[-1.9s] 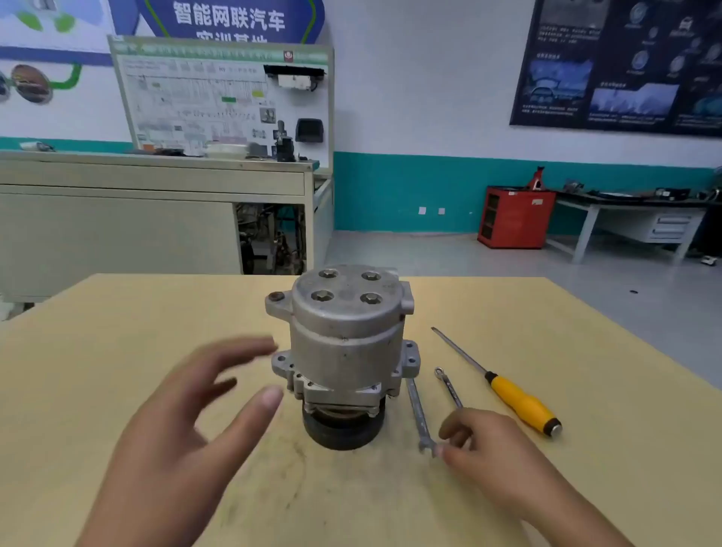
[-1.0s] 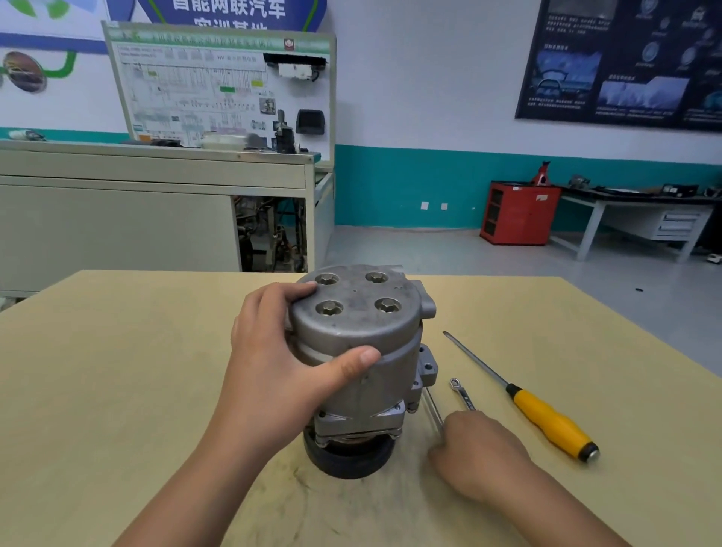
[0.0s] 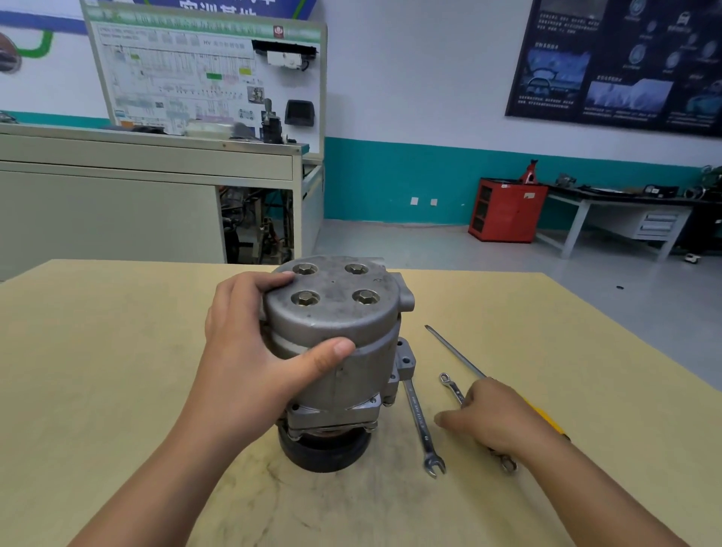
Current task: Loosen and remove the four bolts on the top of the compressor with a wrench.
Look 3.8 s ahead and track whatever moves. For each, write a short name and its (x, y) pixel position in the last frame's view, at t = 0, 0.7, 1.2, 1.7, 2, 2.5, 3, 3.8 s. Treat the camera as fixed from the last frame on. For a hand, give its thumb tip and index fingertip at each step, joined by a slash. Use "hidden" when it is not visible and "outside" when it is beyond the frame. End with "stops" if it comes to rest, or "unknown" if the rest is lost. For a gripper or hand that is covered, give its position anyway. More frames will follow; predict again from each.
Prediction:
silver ring wrench: (465, 405) (454, 354) (446, 259) (433, 256) (430, 256) (423, 268) stops
left hand: (352, 354)/(304, 277) (353, 352)/(305, 276) (356, 314)/(336, 256) (346, 260)/(364, 260) (344, 265)/(370, 268) (369, 300)/(382, 279) (383, 330)/(387, 264) (377, 340)/(371, 235)
right hand: (443, 415)/(474, 412) (447, 332)/(456, 349) (456, 225)/(441, 246) (447, 221)/(427, 239) (445, 216)/(429, 244) (421, 230)/(417, 208) (493, 210)/(443, 220) (476, 201)/(447, 229)

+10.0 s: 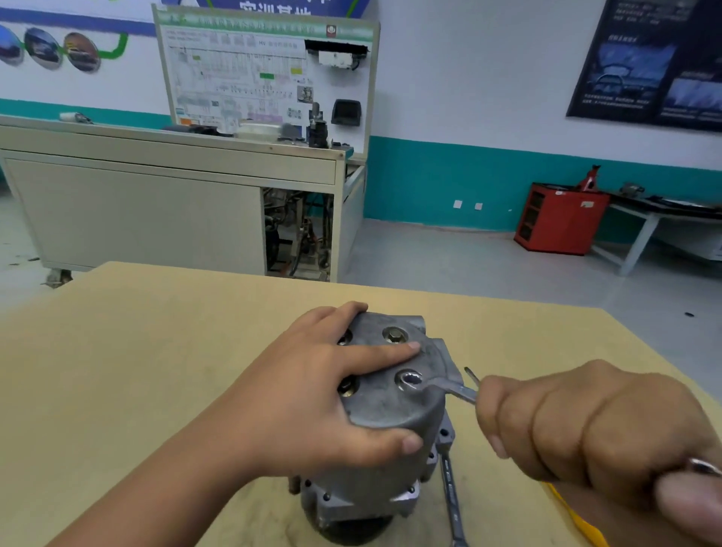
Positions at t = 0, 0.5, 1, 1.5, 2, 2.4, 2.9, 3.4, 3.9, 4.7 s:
silver ring wrench: hidden hidden hidden (470, 442) (478, 458) (479, 442) (466, 343) (439, 327) (419, 326) (384, 309)
gray metal compressor: hidden hidden hidden (363, 435) (360, 436) (351, 436) (351, 431) (344, 432) (358, 425) (357, 432)

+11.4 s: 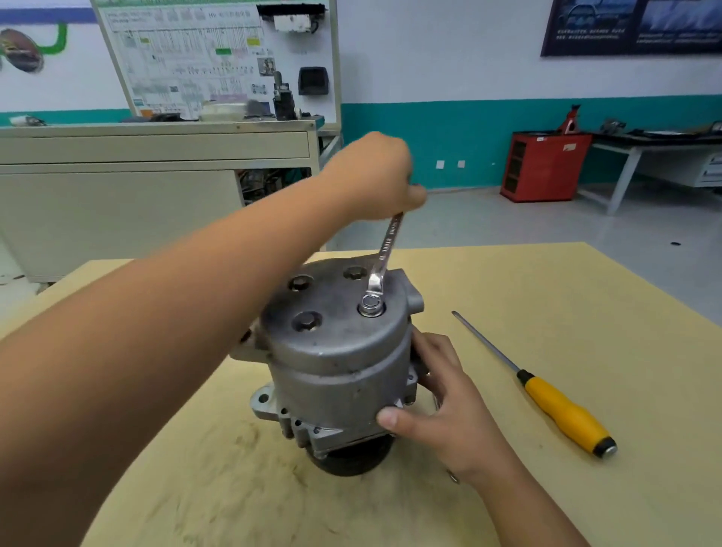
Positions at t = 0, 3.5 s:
silver ring wrench: (388, 242) (299, 261)
left hand: (418, 179)/(387, 189) (288, 221)/(222, 237)
right hand: (374, 415)/(389, 320) (380, 397)/(389, 314)

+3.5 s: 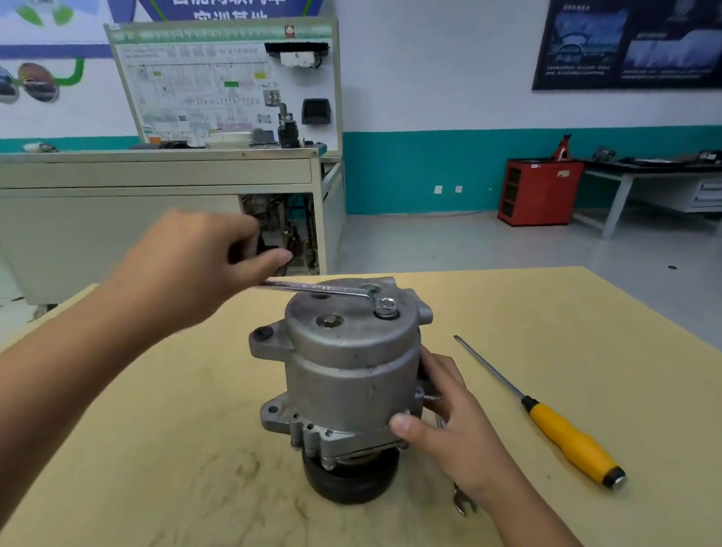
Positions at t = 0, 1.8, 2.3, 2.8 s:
silver ring wrench: (307, 288) (281, 332) (369, 288) (408, 268)
gray metal compressor: (353, 381) (340, 390) (347, 420) (342, 398)
left hand: (297, 250)/(234, 265) (310, 338)/(216, 340) unknown
right hand: (386, 425)/(394, 339) (348, 438)/(378, 341) (347, 456)/(368, 365) (350, 464)/(377, 348)

